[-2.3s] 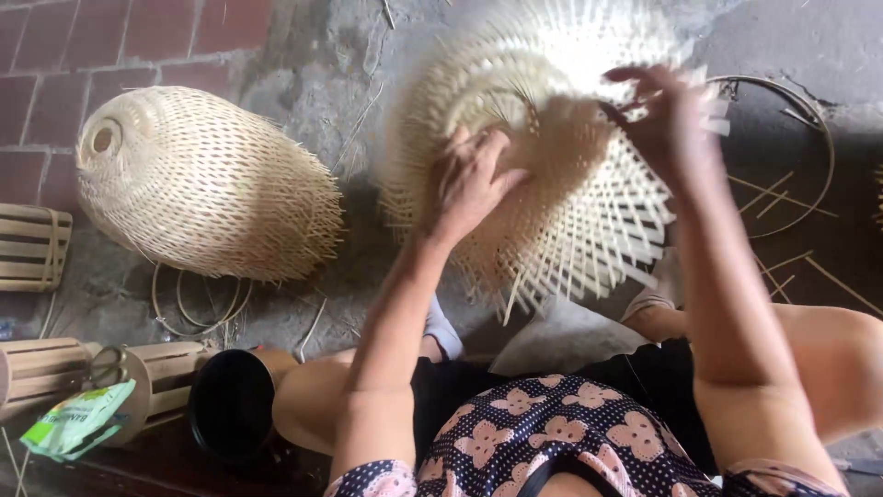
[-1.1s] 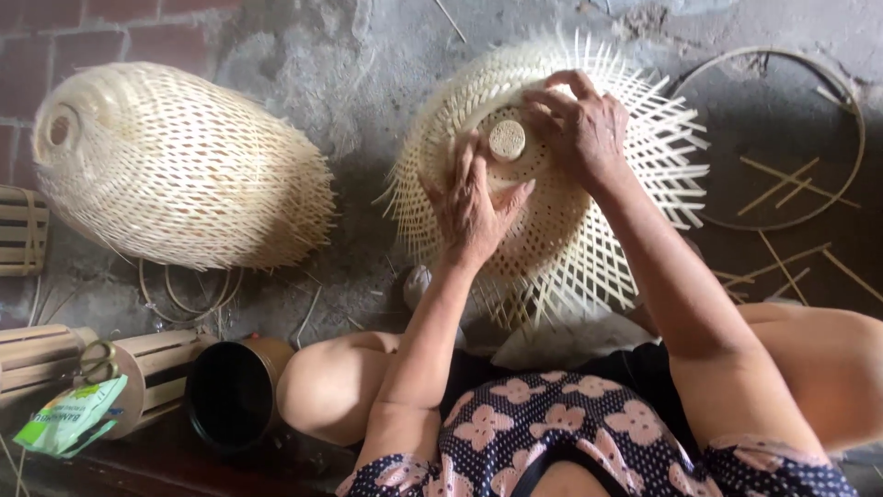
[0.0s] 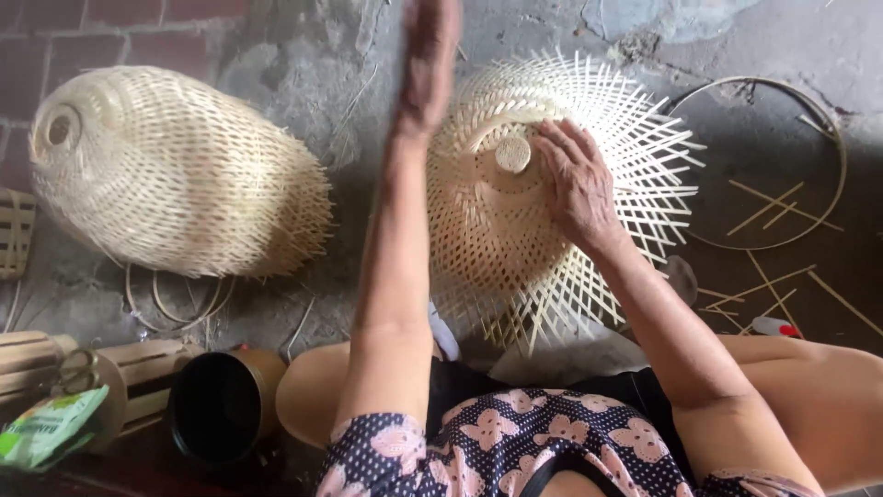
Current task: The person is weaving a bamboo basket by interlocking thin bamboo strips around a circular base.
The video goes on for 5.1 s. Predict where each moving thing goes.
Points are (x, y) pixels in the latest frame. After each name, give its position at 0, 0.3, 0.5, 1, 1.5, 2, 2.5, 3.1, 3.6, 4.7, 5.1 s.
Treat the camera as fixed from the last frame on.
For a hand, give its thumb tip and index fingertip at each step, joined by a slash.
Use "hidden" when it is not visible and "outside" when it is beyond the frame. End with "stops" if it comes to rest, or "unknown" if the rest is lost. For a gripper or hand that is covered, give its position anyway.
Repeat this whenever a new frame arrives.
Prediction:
unfinished woven bamboo basket on wooden mold: (538, 186) (534, 192) (533, 193) (521, 191) (519, 180) (520, 184) (530, 180) (540, 181) (545, 179) (549, 170) (540, 172)
short bamboo pin: hidden hidden hidden hidden (464, 175) (477, 178) hidden hidden (625, 142) (567, 148) (560, 113)
left hand: (504, 68)/(514, 69) (541, 30)/(559, 19) (560, 87)/(567, 81) (538, 165)/(528, 105) (460, 163)/(455, 138) (464, 169)/(458, 142) (451, 139)/(455, 117) (483, 155)/(490, 141) (530, 176)/(484, 114) (538, 184)/(491, 112) (537, 190)/(488, 115)
right hand: (546, 157)/(538, 134) (549, 158)/(540, 137) (551, 155)/(539, 134) (542, 109)/(530, 36) (556, 95)/(546, 73) (560, 64)/(561, 74) (563, 124)/(573, 64) (565, 183)/(575, 116) (676, 154)/(672, 159) (619, 165)/(618, 159) (611, 91)/(608, 84)

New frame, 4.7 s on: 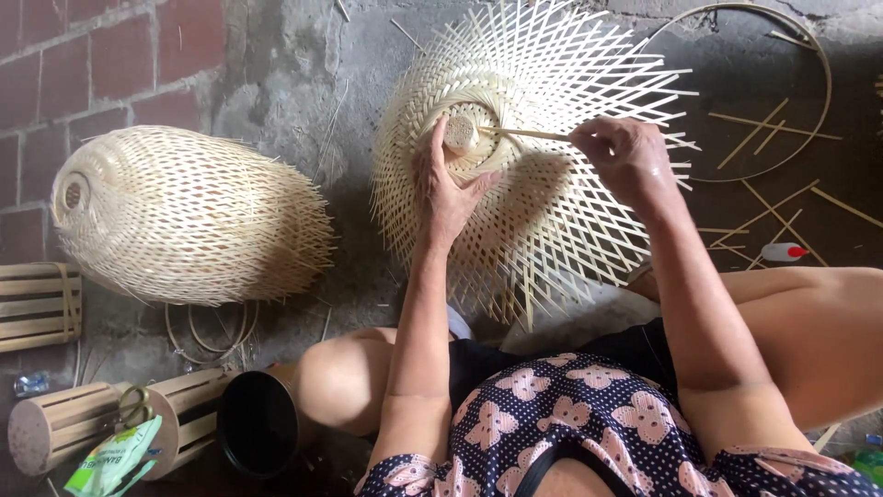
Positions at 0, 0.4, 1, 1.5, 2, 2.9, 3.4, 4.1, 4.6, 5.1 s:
short bamboo pin: (524, 133) (515, 99) (506, 102) (498, 104) (504, 106) (509, 92) stops
left hand: (503, 174)/(441, 116) (504, 180)/(440, 120) (508, 181)/(440, 121) (471, 146)/(447, 119) (472, 146)/(457, 118) (483, 161)/(433, 120) (502, 178)/(435, 120) (509, 189)/(441, 119) stops
right hand: (580, 137)/(578, 132) (559, 66)/(557, 59) (509, 90)/(505, 82) (519, 72)/(522, 79) (531, 63)/(531, 75) (548, 118)/(570, 61) (541, 179)/(538, 149) (540, 233)/(541, 203) (538, 232)/(536, 204) (582, 111)/(603, 67)

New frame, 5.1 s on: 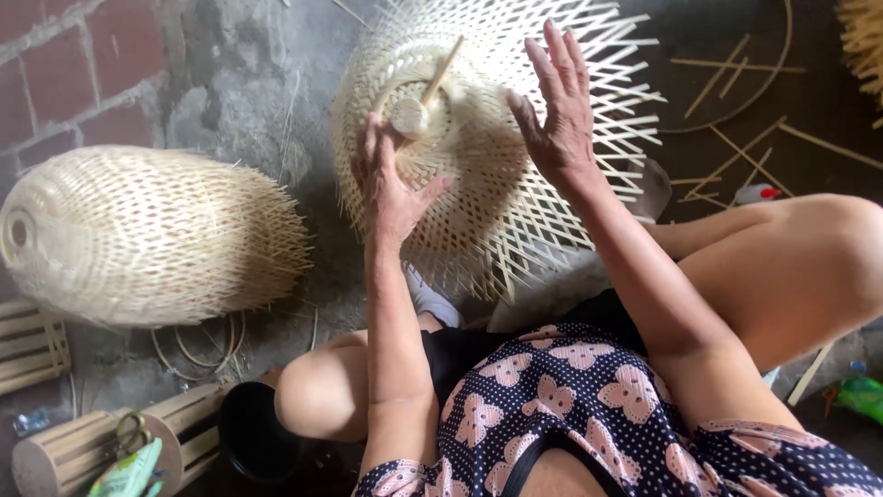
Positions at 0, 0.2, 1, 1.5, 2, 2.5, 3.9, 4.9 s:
large bamboo hoop: (701, 41) (701, 41) (701, 41) (693, 58) outside (422, 142) (444, 127) hidden
left hand: (454, 179)/(375, 116) (442, 176)/(383, 117) (333, 176)/(312, 159) (331, 180)/(313, 165) (328, 178)/(315, 164) (340, 193)/(347, 191) (359, 208)/(349, 194) (356, 80)/(391, 99)
right hand: (516, 94)/(527, 48) (583, 76)/(580, 48) (683, 100)/(692, 84) (663, 149)/(663, 131) outside (495, 194)/(484, 182) (556, 82)/(561, 65) (524, 50)/(515, 69)

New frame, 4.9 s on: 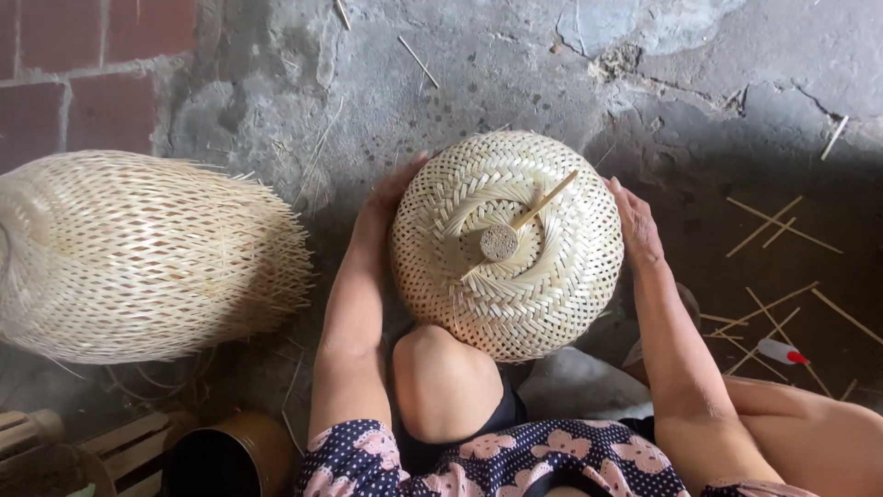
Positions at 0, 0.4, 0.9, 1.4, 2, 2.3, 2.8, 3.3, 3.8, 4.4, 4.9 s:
unfinished woven bamboo basket on wooden mold: (506, 244) (507, 261) (511, 272) (513, 270) (509, 259) (507, 250) (503, 256) (497, 236) (503, 235) (508, 235) (502, 230)
left hand: (425, 151)/(452, 169) (447, 159)/(455, 162) (456, 162)/(466, 177) (474, 153)/(482, 165) (528, 149)/(550, 120) (558, 164)/(579, 156) (586, 165)/(588, 186) (433, 201)/(428, 167) (431, 187)/(432, 133) (489, 136)/(503, 101) (529, 242)/(471, 169)
right hand: (613, 182)/(591, 184) (602, 179)/(585, 179) (605, 190)/(591, 195) (598, 177)/(583, 184) (595, 175)/(583, 184) (588, 180)/(582, 172) (580, 174)/(576, 172) (606, 179)/(628, 128) (550, 207)/(602, 141) (550, 204)/(583, 152) (554, 192)/(590, 139)

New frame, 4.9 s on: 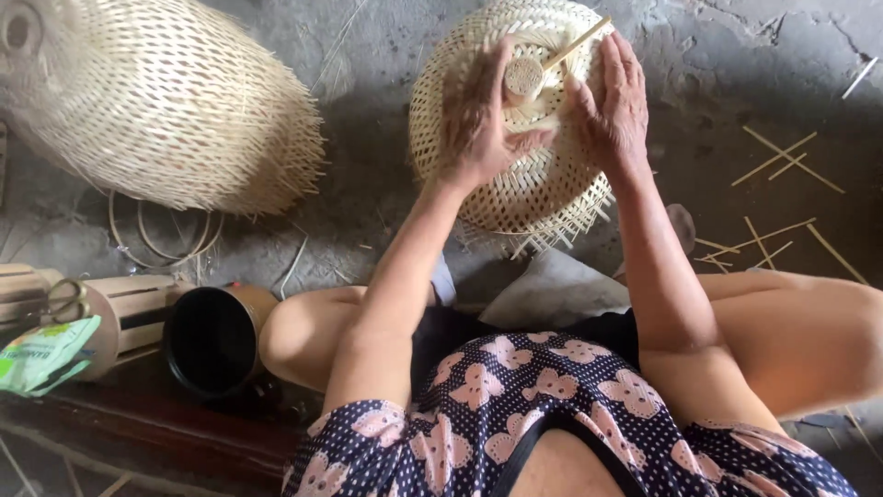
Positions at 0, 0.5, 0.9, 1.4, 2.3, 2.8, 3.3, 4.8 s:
unfinished woven bamboo basket on wooden mold: (517, 117) (522, 123) (520, 126) (528, 126) (528, 125) (539, 132) (545, 105) (516, 113)
large bamboo hoop: (515, 138) (515, 138) (515, 138) (515, 138) (515, 138) (535, 136) (536, 117) (497, 126)
left hand: (544, 118)/(497, 29) (548, 140)/(495, 46) (539, 142)/(487, 42) (532, 163)/(476, 64) (420, 125)/(414, 97) (409, 155)/(426, 132) (425, 176)/(443, 155) (394, 129)/(419, 112)
right hand: (571, 82)/(609, 37) (569, 95)/(605, 45) (685, 30)/(693, 13) (527, 118)/(568, 47) (662, 75)/(657, 54) (666, 100)/(640, 99) (618, 128)/(648, 102) (600, 62)/(593, 63)

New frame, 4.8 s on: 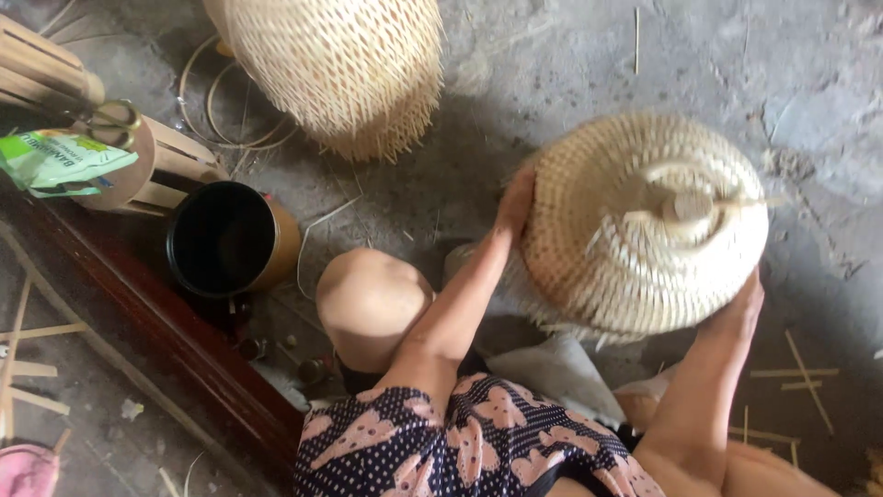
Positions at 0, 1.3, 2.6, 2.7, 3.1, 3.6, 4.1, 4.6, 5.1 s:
unfinished woven bamboo basket on wooden mold: (644, 224) (657, 263) (652, 256) (657, 261) (662, 270) (656, 295) (630, 315) (629, 317) (619, 311)
large bamboo hoop: (637, 228) (653, 355) (697, 258) (704, 267) (708, 310) (690, 416) (625, 443) (638, 430) (621, 423)
left hand: (536, 164)/(561, 164) (465, 155)/(459, 104) (479, 155)/(469, 88) (482, 158)/(474, 91) (489, 178)/(480, 101) (485, 214)/(477, 132) (477, 237)/(460, 171) (486, 232)/(487, 186) (482, 253)/(467, 202)
right hand: (751, 236)/(732, 229) (786, 405)/(792, 384) outside/(872, 298) (878, 319)/(865, 291) (879, 343)/(851, 288) outside/(858, 322) (834, 401)/(817, 347) (808, 380)/(814, 349) (687, 374)/(751, 360)

